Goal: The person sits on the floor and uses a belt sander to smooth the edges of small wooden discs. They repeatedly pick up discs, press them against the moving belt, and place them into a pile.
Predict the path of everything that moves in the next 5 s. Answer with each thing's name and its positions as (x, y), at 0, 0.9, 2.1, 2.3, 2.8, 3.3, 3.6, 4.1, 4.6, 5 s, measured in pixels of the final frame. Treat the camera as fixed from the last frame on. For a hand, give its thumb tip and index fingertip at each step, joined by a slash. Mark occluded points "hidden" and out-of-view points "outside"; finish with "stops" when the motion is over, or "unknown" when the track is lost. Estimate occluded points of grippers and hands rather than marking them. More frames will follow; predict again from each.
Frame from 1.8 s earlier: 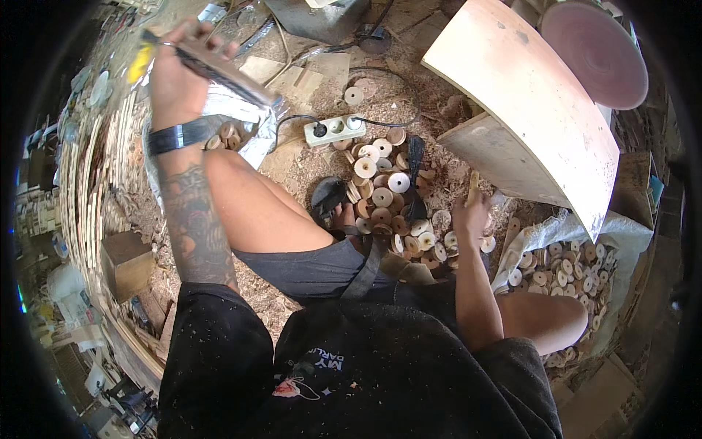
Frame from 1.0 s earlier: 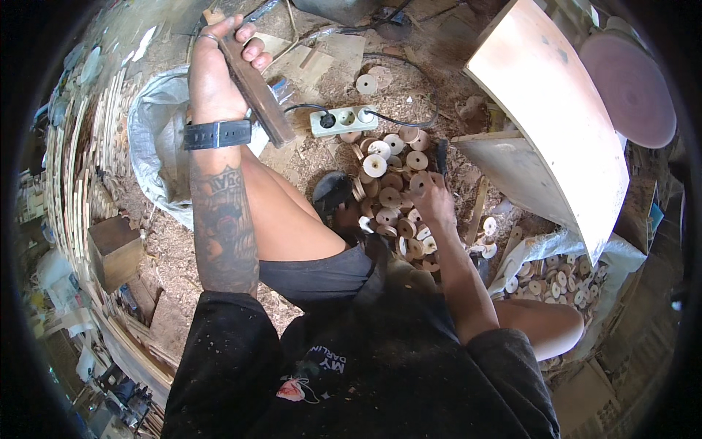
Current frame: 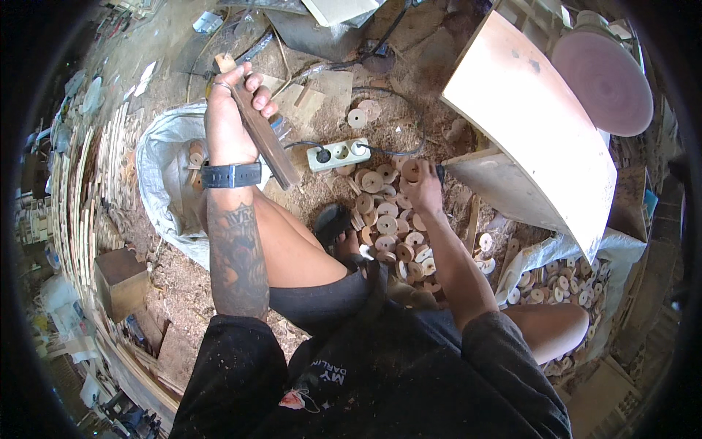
dark wooden holder with yellow screwdriver: (252, 116) (253, 116) (303, 110) (358, 110) (430, 171) (424, 181) (436, 185) (387, 225) (336, 163) (334, 168)
stack of wooden discs: (412, 172) (385, 176) (573, 164) (565, 159) (548, 187) (545, 192) (528, 187) (403, 128) (319, 75) (314, 81)
left hand: (239, 67)/(245, 68) (238, 65)/(247, 65) (308, 64)/(314, 64) (379, 74)/(379, 69) (442, 194)/(440, 170) (435, 194)/(431, 178) (454, 203)/(436, 173) (394, 160)/(408, 169) (330, 110)/(353, 100) (326, 114)/(344, 105)
right hand: (406, 177)/(417, 167) (369, 191)/(378, 176) (568, 164)/(578, 149) (559, 161)/(571, 147) (544, 199)/(567, 185) (534, 201)/(564, 194) (505, 202)/(557, 191) (509, 201)/(497, 192) (386, 224)/(391, 209) (417, 217)/(423, 207)

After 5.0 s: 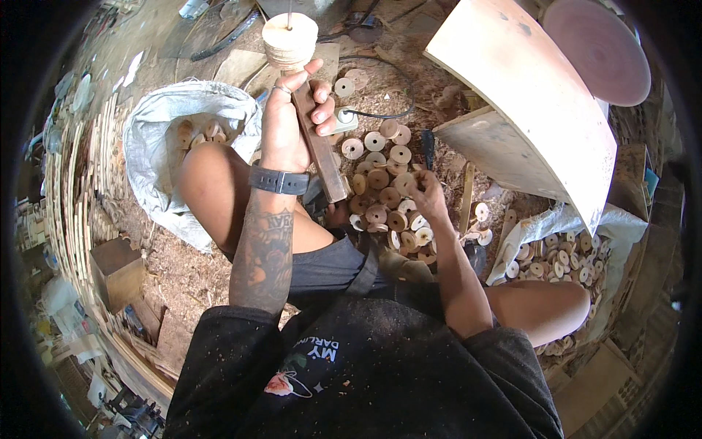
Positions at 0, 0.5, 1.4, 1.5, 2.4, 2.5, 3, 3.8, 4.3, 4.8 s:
dark wooden holder with yellow screwdriver: (313, 126) (312, 127) (317, 132) (319, 130) (308, 132) (311, 132) (340, 142) (404, 116) (399, 123) (404, 123)
stack of wooden discs: (290, 42) (290, 44) (302, 45) (305, 45) (287, 49) (291, 48) (346, 48) (438, 108) (429, 104) (436, 110)
stack of wooden discs: (408, 184) (399, 182) (419, 178) (411, 187) (428, 167) (425, 185) (413, 215) (539, 150) (529, 131) (532, 137)
left hand: (302, 72)/(322, 64) (300, 75)/(317, 68) (311, 75)/(326, 68) (310, 76)/(327, 69) (296, 76)/(311, 70) (299, 77)/(317, 69) (344, 81)/(349, 81) (424, 136)/(393, 109) (422, 132)/(400, 120) (426, 134)/(397, 118)
right hand: (408, 185)/(414, 175) (400, 185)/(399, 178) (412, 186)/(429, 175) (407, 191)/(418, 183) (425, 166)/(426, 160) (422, 190)/(420, 183) (407, 221)/(410, 203) (513, 145)/(572, 153) (552, 149)/(550, 139) (554, 154)/(548, 144)

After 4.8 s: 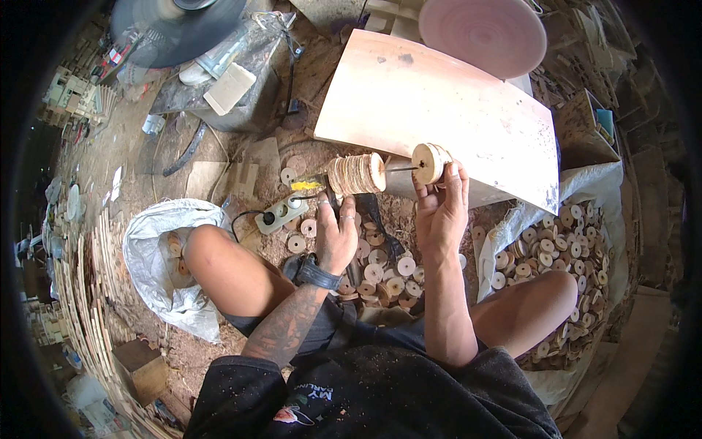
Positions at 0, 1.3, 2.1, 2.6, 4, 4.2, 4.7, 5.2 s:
dark wooden holder with yellow screwdriver: (330, 198) (356, 249) (358, 181) (377, 163) (478, 78) stops
light wooden stick: hidden (421, 225) (459, 198) (472, 183) (533, 80) stops
stack of wooden discs: (353, 176) (350, 181) (376, 151) (401, 143) (491, 63) stops
stack of wooden discs: (431, 164) (369, 167) (421, 154) (443, 146) (514, 65) stops
left hand: (348, 201)/(327, 194) (354, 199)/(359, 199) (378, 175)/(372, 173) (395, 168)/(386, 175) (493, 88)/(477, 84) stops
right hand: (456, 168)/(451, 160) (422, 238)/(431, 233) (460, 237)/(451, 204) (469, 224)/(468, 193) (520, 98)/(523, 101) stops

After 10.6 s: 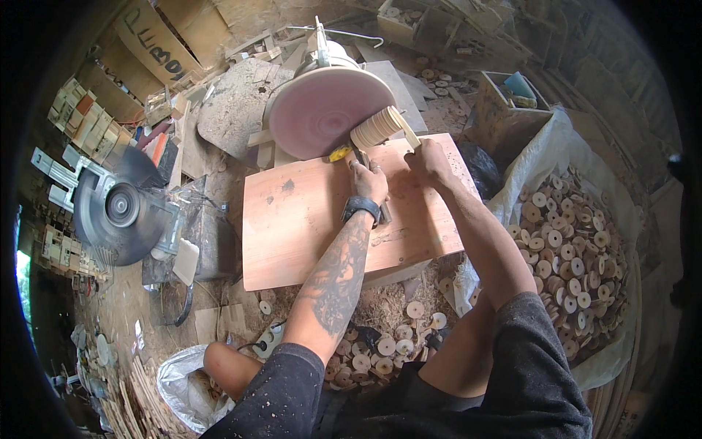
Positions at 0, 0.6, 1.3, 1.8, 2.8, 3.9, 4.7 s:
dark wooden holder with yellow screwdriver: (359, 157) (359, 156) (358, 156) (358, 156) (260, 274) (227, 372) (152, 428)
light wooden stick: (406, 130) (406, 129) (406, 129) (405, 128) (353, 215) (299, 221) (319, 289)
stack of wooden discs: (363, 135) (363, 133) (365, 134) (364, 133) (268, 246) (187, 325) hidden
stack of wooden discs: (384, 123) (384, 121) (385, 122) (385, 121) (303, 224) (190, 299) hidden
left hand: (373, 160)/(357, 156) (376, 159)/(361, 159) (374, 159)/(360, 159) (373, 159)/(358, 158) (268, 266)/(289, 260) (188, 348)/(211, 333) (154, 422)/(141, 418)
right hand: (410, 155)/(416, 157) (410, 155)/(415, 155) (411, 155)/(416, 154) (410, 155)/(416, 155) (341, 240)/(348, 241) (285, 262)/(289, 261) (330, 309)/(331, 302)

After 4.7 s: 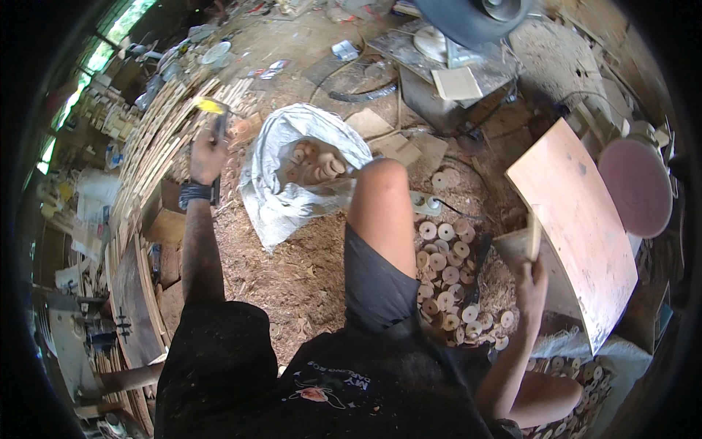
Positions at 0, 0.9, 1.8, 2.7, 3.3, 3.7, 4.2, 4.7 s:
dark wooden holder with yellow screwdriver: (218, 134) (390, 123) (389, 134) (377, 125) (480, 163) (490, 175) (475, 150) (474, 151)
light wooden stick: (532, 241) (515, 303) stops
stack of wooden discs: hidden (459, 251) (438, 237) (407, 230) (535, 237) (544, 237) (548, 196) (544, 192)
left hand: (231, 132)/(219, 115) (384, 88)/(398, 88) (376, 86)/(390, 88) (364, 89)/(383, 90) (477, 176)/(482, 176) (489, 188)/(492, 180) (479, 169)/(480, 159) (478, 169)/(480, 160)
right hand: (522, 261)/(522, 256) (456, 253)/(465, 245) (432, 241)/(443, 225) (404, 241)/(405, 234) (539, 247)/(542, 224) (535, 237)/(550, 220) (531, 195)/(551, 182) (529, 190)/(553, 176)

